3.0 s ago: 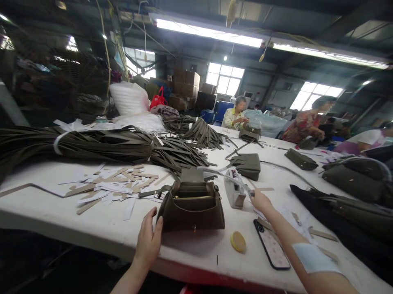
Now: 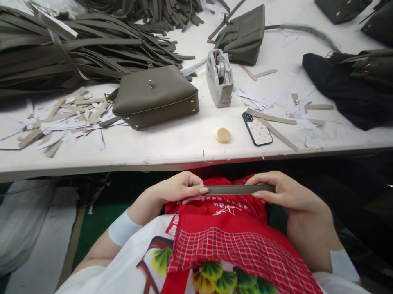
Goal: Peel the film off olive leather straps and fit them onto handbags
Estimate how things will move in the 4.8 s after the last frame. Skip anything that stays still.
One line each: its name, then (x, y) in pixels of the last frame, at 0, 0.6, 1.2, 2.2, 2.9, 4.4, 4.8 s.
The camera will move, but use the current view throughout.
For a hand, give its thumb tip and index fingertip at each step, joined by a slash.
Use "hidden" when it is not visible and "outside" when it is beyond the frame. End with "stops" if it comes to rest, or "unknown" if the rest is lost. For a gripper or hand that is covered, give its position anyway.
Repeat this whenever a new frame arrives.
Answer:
olive leather strap in clear film sleeve: (224, 190) (221, 186) (219, 186) (215, 182) (216, 177) (231, 175) (224, 172)
left hand: (209, 191)/(202, 203) (198, 189)/(193, 203) (200, 189)/(195, 202) (188, 184)/(198, 173) (194, 185)/(204, 172) (217, 192)/(220, 182) (209, 178)/(210, 193)
right hand: (254, 196)/(247, 192) (250, 192)/(243, 180) (250, 189)/(245, 177) (255, 184)/(256, 191) (257, 173)/(261, 178) (263, 157)/(269, 162) (255, 164)/(254, 165)

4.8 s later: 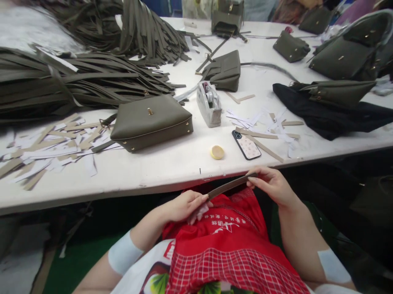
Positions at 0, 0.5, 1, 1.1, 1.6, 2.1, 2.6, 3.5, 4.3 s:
olive leather strap in clear film sleeve: (222, 189) (224, 193) (219, 201) (218, 203) (218, 205) (219, 201) (214, 201) (176, 197) (146, 221)
left hand: (209, 196)/(211, 212) (211, 193)/(203, 218) (216, 197)/(207, 224) (215, 199)/(206, 226) (215, 200)/(217, 223) (218, 195)/(215, 219) (211, 195)/(213, 218) (166, 202)/(175, 185) (138, 235)/(143, 214)
right hand: (250, 179)/(249, 179) (253, 173)/(252, 184) (239, 186)/(237, 198) (235, 188)/(233, 202) (237, 187)/(234, 204) (238, 184)/(234, 201) (232, 183)/(229, 200) (187, 195)/(193, 191) (156, 201)/(161, 195)

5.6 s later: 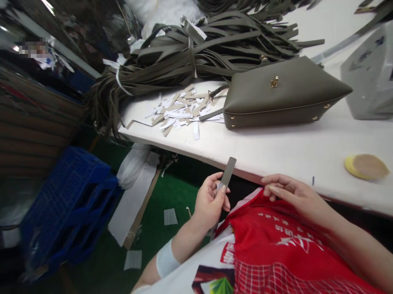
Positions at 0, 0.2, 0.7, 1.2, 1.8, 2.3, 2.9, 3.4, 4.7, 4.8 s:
olive leather strap in clear film sleeve: (226, 176) (224, 176) (227, 177) (240, 185) (257, 197) (262, 185) (268, 178) (270, 181) (270, 193) (272, 193)
left hand: (228, 184)/(222, 176) (225, 186)/(219, 176) (228, 189)/(222, 178) (241, 196)/(236, 186) (247, 203)/(245, 223) (254, 191)/(252, 205) (259, 186)/(256, 199) (259, 189)/(259, 204) (267, 204)/(267, 209) (266, 201)/(267, 211)
right hand: (271, 186)/(263, 184) (269, 188)/(261, 186) (268, 190)/(261, 188) (269, 190)/(261, 186) (284, 175)/(287, 190) (284, 167)/(285, 179) (290, 159)/(290, 171) (293, 161)/(294, 173) (287, 174)/(285, 192) (289, 174)/(287, 192)

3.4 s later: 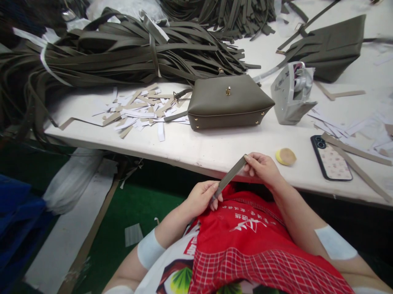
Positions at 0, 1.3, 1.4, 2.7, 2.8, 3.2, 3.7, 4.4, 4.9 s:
olive leather strap in clear film sleeve: (229, 176) (229, 185) (230, 185) (214, 190) (214, 189) (216, 189) (217, 190) (217, 191) (222, 187)
left hand: (220, 184)/(222, 198) (226, 195)/(227, 200) (225, 193)/(227, 202) (206, 193)/(200, 212) (207, 193)/(200, 212) (207, 193)/(202, 211) (207, 195)/(201, 215) (205, 197)/(198, 217) (214, 191)/(209, 208)
right hand: (244, 157)/(246, 166) (239, 167)/(240, 183) (241, 167)/(241, 183) (228, 175)/(233, 184) (228, 174)/(233, 183) (232, 173)/(235, 181) (233, 174)/(235, 182) (235, 177)/(237, 187) (238, 171)/(237, 187)

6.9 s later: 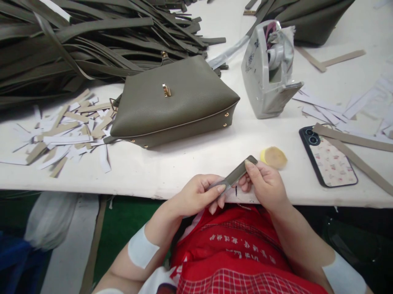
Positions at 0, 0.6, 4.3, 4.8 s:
olive leather handbag with gold clasp: (172, 100) (172, 100) (182, 122) (197, 145)
olive leather strap in clear film sleeve: (233, 176) (233, 176) (120, 224) outside
left hand: (227, 188)/(226, 201) (227, 189)/(225, 202) (98, 242)/(120, 221) outside
right hand: (246, 163)/(242, 180) (245, 163)/(242, 179) (206, 112)/(210, 102) (236, 155)/(245, 128)

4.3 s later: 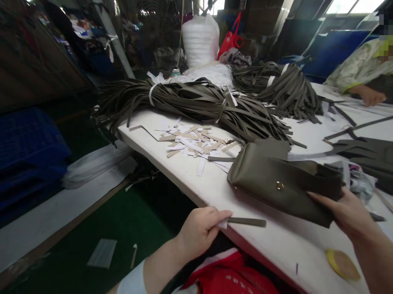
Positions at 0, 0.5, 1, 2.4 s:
olive leather handbag with gold clasp: (282, 184) (288, 204) hidden (333, 244)
olive leather strap in clear film sleeve: (238, 220) (252, 260) (293, 282) outside
left hand: (222, 222)/(232, 218) (228, 253)/(238, 241) (256, 275)/(274, 266) outside
right hand: (306, 190)/(308, 185) (321, 232)/(330, 217) unknown

